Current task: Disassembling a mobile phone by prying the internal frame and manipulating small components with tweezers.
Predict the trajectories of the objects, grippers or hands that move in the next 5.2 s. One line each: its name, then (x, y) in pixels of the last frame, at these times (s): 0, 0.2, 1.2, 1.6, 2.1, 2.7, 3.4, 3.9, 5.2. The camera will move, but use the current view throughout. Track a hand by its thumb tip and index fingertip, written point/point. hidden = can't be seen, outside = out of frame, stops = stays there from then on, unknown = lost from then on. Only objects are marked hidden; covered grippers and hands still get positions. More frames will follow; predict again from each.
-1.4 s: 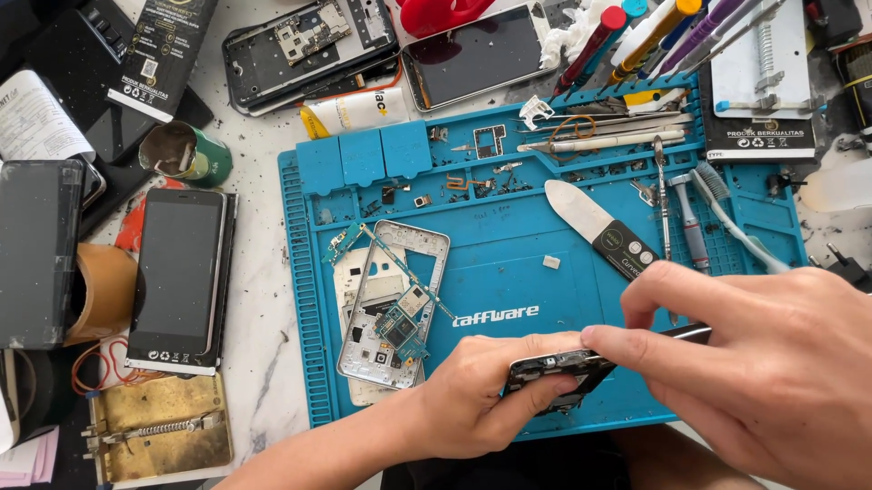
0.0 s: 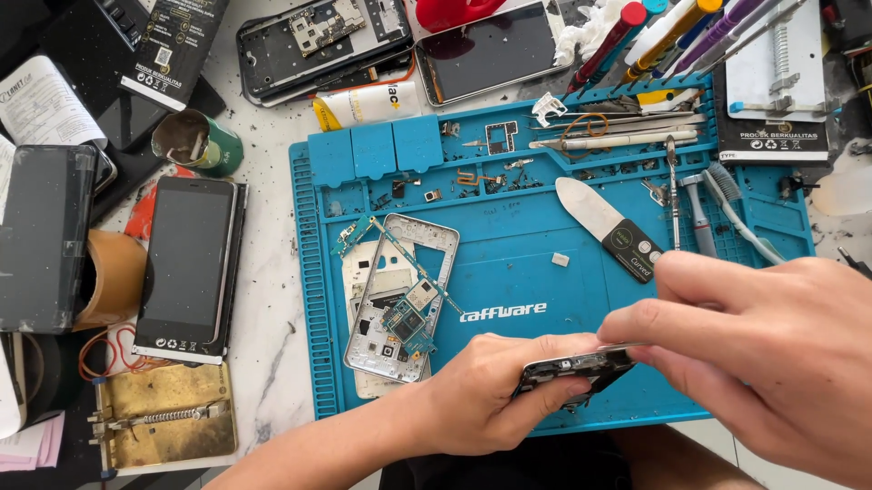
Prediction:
metal tweezers: (629, 346) (634, 341) (655, 319) (628, 310) (624, 294) (554, 322) (657, 313) (649, 318) (655, 342)
left hand: (573, 387)/(599, 342) (575, 387)/(603, 343) (571, 369)/(588, 335) (562, 352)/(571, 331) (565, 353)/(570, 343) (566, 361)/(559, 360) (566, 365)/(557, 374) (567, 366)/(562, 370) (565, 381)/(589, 353)
right hand: (655, 349)/(611, 334) (652, 352)/(611, 337) (611, 347)/(586, 334) (591, 340)/(572, 320) (588, 326)/(561, 318) (568, 334)/(556, 335) (620, 336)/(563, 326) (611, 344)/(569, 325) (636, 366)/(580, 338)

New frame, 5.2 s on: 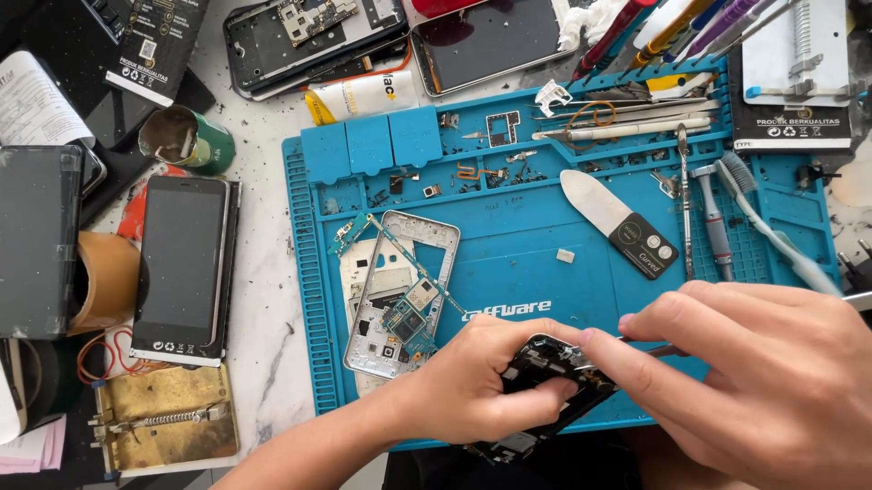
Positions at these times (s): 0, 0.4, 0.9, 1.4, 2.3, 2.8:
metal tweezers: (665, 350) (664, 346) (654, 344) (638, 333) (670, 337) hidden
left hand: (569, 386)/(594, 356) (566, 382)/(592, 351) (563, 382)/(591, 353) (561, 377)/(578, 359) (568, 377)/(592, 360) (567, 366)/(591, 339)
right hand: (645, 375)/(585, 344) (655, 378)/(591, 336) (648, 377)/(584, 339) (606, 354)/(571, 334) (617, 359)/(575, 342) (616, 345)/(582, 325)

